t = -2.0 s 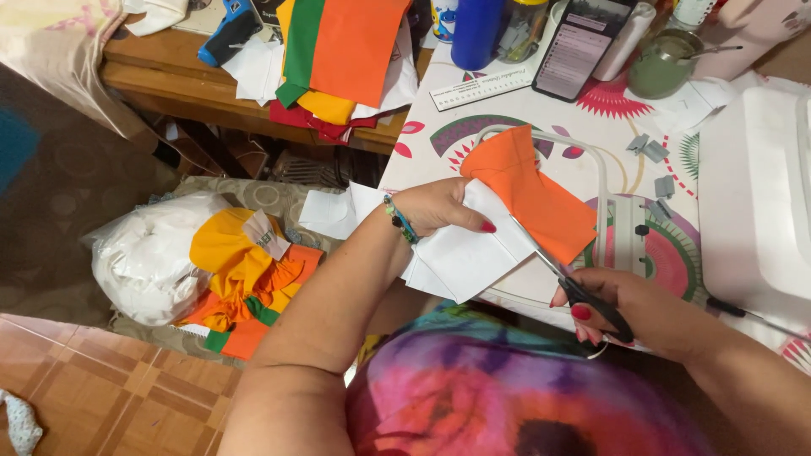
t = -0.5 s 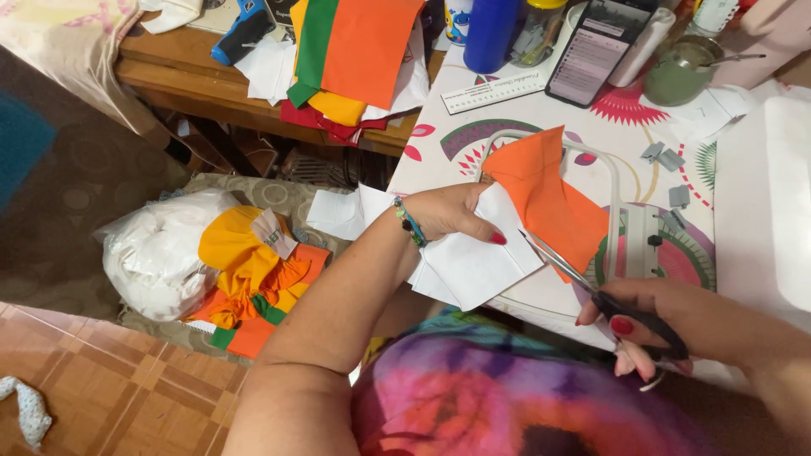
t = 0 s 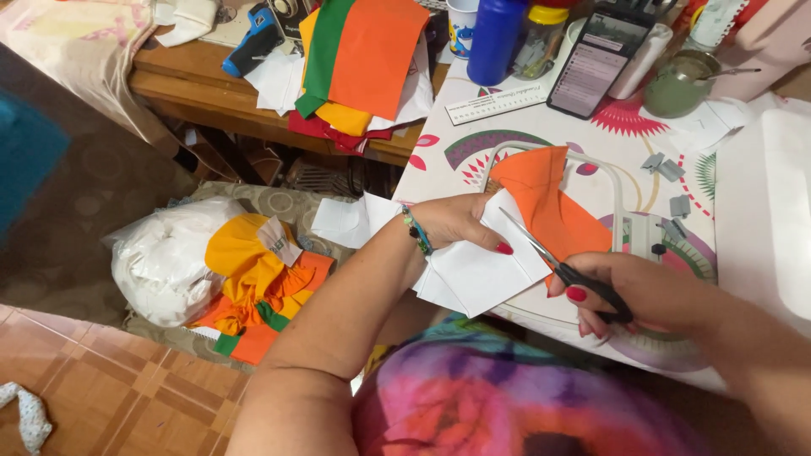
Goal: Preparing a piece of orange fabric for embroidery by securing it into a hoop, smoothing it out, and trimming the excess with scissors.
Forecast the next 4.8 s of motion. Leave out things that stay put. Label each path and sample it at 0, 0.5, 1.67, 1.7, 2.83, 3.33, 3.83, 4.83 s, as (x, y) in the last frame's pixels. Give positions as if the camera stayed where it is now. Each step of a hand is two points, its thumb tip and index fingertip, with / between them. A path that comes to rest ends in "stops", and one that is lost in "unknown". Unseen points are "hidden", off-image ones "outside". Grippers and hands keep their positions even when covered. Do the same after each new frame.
black-handled scissors: (565, 272) (556, 267) (537, 239) (538, 239) (592, 300) (591, 295) (591, 290) (633, 240)
orange embroidered fabric with green band: (547, 203) (546, 197) (551, 194) (552, 194) (415, 151) (260, 293) (253, 292) (280, 288)
white stabilizer strip: (482, 266) (478, 266) (471, 266) (471, 267) (479, 243) (479, 243) (479, 243) (495, 214)
left hand: (503, 253)/(525, 233) (503, 253)/(526, 237) (511, 255)/(526, 234) (512, 254)/(527, 233) (327, 90)/(347, 119) (208, 289)/(227, 269) (266, 271)/(260, 253) (481, 228)/(481, 189)
right hand: (584, 294)/(553, 298) (569, 281)/(543, 286) (535, 266)/(535, 267) (535, 267)/(535, 266) (559, 292)/(573, 274) unknown

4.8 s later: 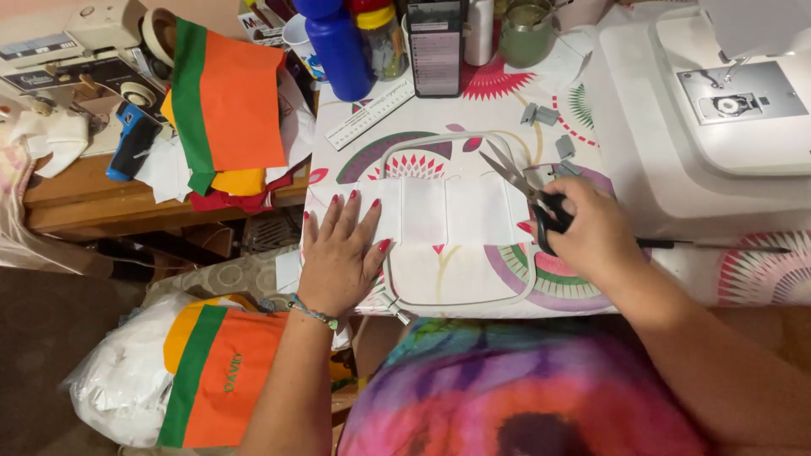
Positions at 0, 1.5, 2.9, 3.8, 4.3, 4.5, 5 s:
white stabilizer strip: (424, 212) (427, 195) (423, 184) (419, 193) (426, 194) (429, 193) (427, 187)
blue spray bottle: (337, 48) (337, 48) (337, 48) (337, 48) (321, 19) (318, 20) (286, 132)
left hand: (389, 244)/(379, 205) (396, 227)/(387, 194) (395, 225)/(379, 184) (343, 109)/(313, 86) (353, 48)/(304, 35) (350, 47)/(298, 31) (318, 168)/(278, 142)

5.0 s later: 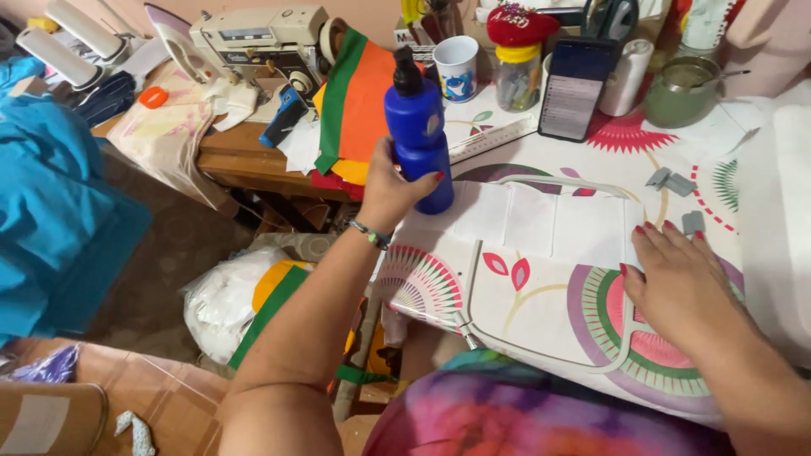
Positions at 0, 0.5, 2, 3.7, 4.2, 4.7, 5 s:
white stabilizer strip: (526, 218) (531, 218) (550, 224) (536, 213) (528, 220) stops
yellow gathered fabric with green strap: (350, 170) (350, 170) (363, 168) hidden hidden outside outside
left hand: (436, 175)/(408, 143) (381, 163)/(368, 136) (342, 116)/(330, 117) unknown
right hand: (630, 272)/(639, 235) (632, 267)/(641, 229) (678, 257)/(668, 244) (644, 260)/(639, 243) (538, 326)/(522, 295) outside/(396, 395) outside

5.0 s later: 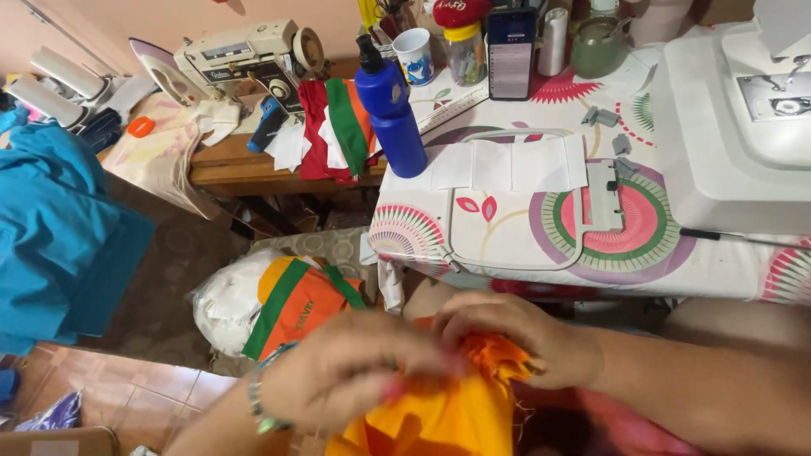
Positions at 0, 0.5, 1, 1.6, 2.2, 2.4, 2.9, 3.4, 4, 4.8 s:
yellow gathered fabric with green strap: (444, 405) (447, 338) (410, 345) (448, 313) (442, 280) (466, 278) (474, 261) (413, 298) (443, 250) (478, 252)
left hand: (397, 381)/(459, 370) (449, 305)/(429, 289) (428, 285)/(424, 287) (348, 243)/(348, 210) (427, 257)/(418, 221) (401, 256)/(403, 246) (390, 237)/(409, 231) (352, 260)/(360, 270) (316, 237)/(349, 238) (441, 259)/(437, 206)
right hand: (487, 374)/(445, 352) (470, 306)/(462, 257) (462, 292)/(452, 250) (510, 254)/(492, 246) (495, 214)/(488, 202) (539, 200)/(523, 198) (561, 191)/(544, 185) (471, 256)/(460, 177) (453, 167)/(443, 166) (498, 187)/(472, 169)

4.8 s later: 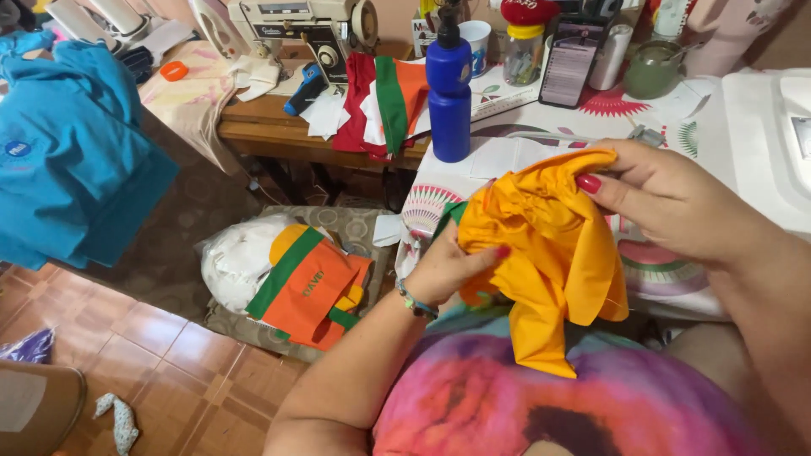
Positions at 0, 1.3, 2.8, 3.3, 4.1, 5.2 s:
yellow gathered fabric with green strap: (545, 247) (564, 187) (558, 190) (552, 189) (545, 190) (544, 178)
left hand: (503, 249)/(501, 198) (505, 104)/(504, 106) (508, 115)/(503, 110) (515, 118)/(511, 112) (524, 176)/(529, 158) (530, 183)/(543, 155)
right hand: (588, 184)/(558, 164) (654, 118)/(651, 114) (622, 126)/(616, 123) (575, 154)/(570, 147) (555, 178)/(568, 153) (556, 181)/(567, 153)

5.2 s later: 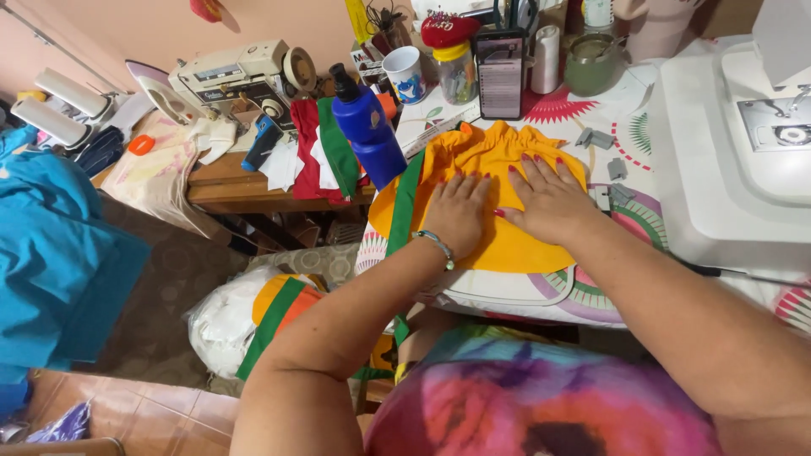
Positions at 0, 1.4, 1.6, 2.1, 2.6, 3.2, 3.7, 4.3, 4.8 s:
yellow gathered fabric with green strap: (492, 203) (492, 201) (498, 202) (513, 202) (514, 205) (520, 211) (516, 212) (512, 202) (513, 201)
left hand: (479, 211)/(489, 178) (457, 200)/(462, 185) (468, 199)/(473, 186) (521, 208)/(514, 183) (508, 193)/(504, 166) (517, 193)/(506, 167) (516, 195)/(507, 168) (521, 194)/(509, 166) (523, 196)/(509, 166)
right hand: (502, 207)/(512, 172) (510, 209)/(522, 172) (520, 209)/(533, 173) (524, 209)/(534, 173) (523, 206)/(536, 171) (521, 151)/(528, 133) (529, 147)/(531, 123) (519, 201)/(539, 170) (542, 211)/(541, 185)

